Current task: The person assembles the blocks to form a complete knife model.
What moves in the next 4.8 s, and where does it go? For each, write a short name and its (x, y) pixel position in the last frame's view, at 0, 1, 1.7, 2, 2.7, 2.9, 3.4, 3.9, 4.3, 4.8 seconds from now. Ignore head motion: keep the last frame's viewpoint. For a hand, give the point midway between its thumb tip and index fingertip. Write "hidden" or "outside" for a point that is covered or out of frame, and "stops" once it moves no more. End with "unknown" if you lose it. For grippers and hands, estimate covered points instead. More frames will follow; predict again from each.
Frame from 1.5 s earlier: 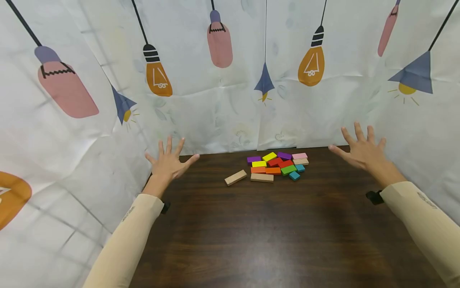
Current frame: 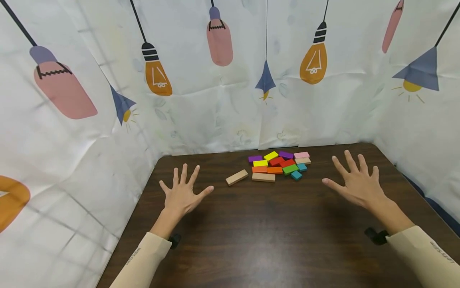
long plain wooden block: (237, 177) (237, 177) (237, 177) (237, 177) (237, 177) (236, 179) (232, 184) (230, 189) stops
long plain wooden block: (264, 177) (264, 177) (264, 177) (263, 176) (263, 177) (264, 178) (268, 187) (267, 191) (263, 190) (255, 189)
left hand: (197, 177) (220, 174) (220, 176) (222, 178) (222, 182) (221, 183) (217, 187) (215, 192) stops
right hand: (325, 168) (276, 175) (269, 174) (267, 175) (265, 180) (266, 181) (271, 188) (271, 191) (267, 191) (258, 191)

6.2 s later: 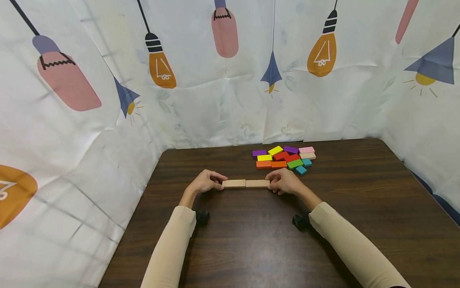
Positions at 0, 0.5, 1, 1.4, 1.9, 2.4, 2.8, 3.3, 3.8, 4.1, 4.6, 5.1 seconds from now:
orange block: (279, 165) (279, 165) (279, 165) (279, 165) (279, 165) (278, 165) (279, 171) (283, 180) (277, 183) stops
right hand: (261, 186) (261, 185) (259, 185) (259, 185) (266, 174) (275, 166) (277, 172) (282, 182) (276, 184) stops

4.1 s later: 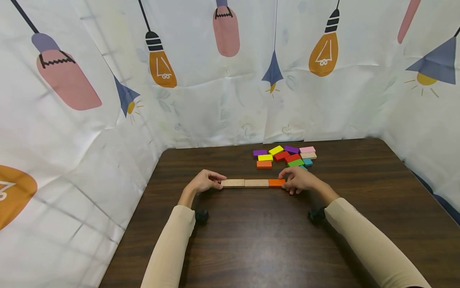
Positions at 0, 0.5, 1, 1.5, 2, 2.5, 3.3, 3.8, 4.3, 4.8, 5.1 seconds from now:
green block: (295, 163) (295, 163) (295, 163) (295, 163) (295, 164) (295, 164) (306, 171) (307, 186) (299, 185) (297, 182) (295, 181)
right hand: (275, 185) (275, 185) (274, 184) (288, 167) (297, 163) (295, 164) (307, 171) (307, 187) (300, 187) (297, 184) (295, 184)

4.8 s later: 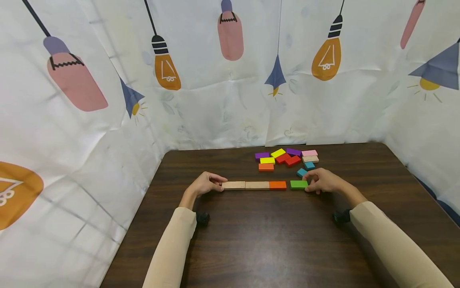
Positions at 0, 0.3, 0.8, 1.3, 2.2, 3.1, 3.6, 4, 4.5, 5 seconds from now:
short plain wooden block: (310, 159) (310, 159) (310, 159) (310, 159) (310, 159) (311, 159) (315, 160) (326, 170) (322, 182) (315, 185)
right hand: (299, 187) (297, 186) (295, 187) (295, 187) (295, 187) (310, 160) (316, 162) (327, 172) (323, 184) (316, 186)

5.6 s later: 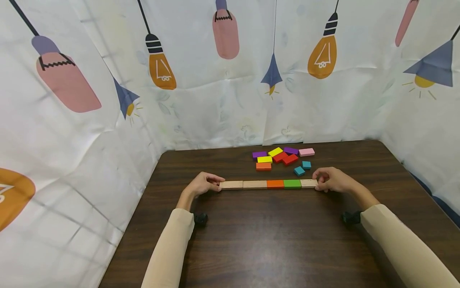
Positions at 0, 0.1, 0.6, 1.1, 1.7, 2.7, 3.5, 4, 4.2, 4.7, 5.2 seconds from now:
pink block: (307, 152) (307, 152) (307, 152) (307, 152) (307, 152) (306, 154) (306, 163) (290, 186) (284, 192) (275, 196) (272, 197)
right hand: (310, 185) (309, 185) (309, 185) (309, 185) (310, 163) (308, 157) (307, 165) (292, 188) (285, 194) (275, 198) (272, 198)

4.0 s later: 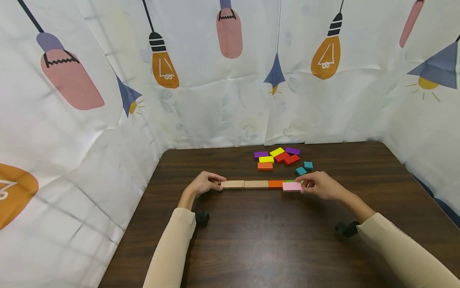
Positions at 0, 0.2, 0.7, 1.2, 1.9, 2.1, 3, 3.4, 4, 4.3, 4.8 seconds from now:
pink block: (292, 186) (285, 192) (277, 196) (274, 197) (266, 193) (264, 193) stops
right hand: (293, 188) (286, 194) (277, 198) (273, 198) (265, 195) (264, 195) (261, 193) (263, 185) (267, 165) (264, 165) (264, 169)

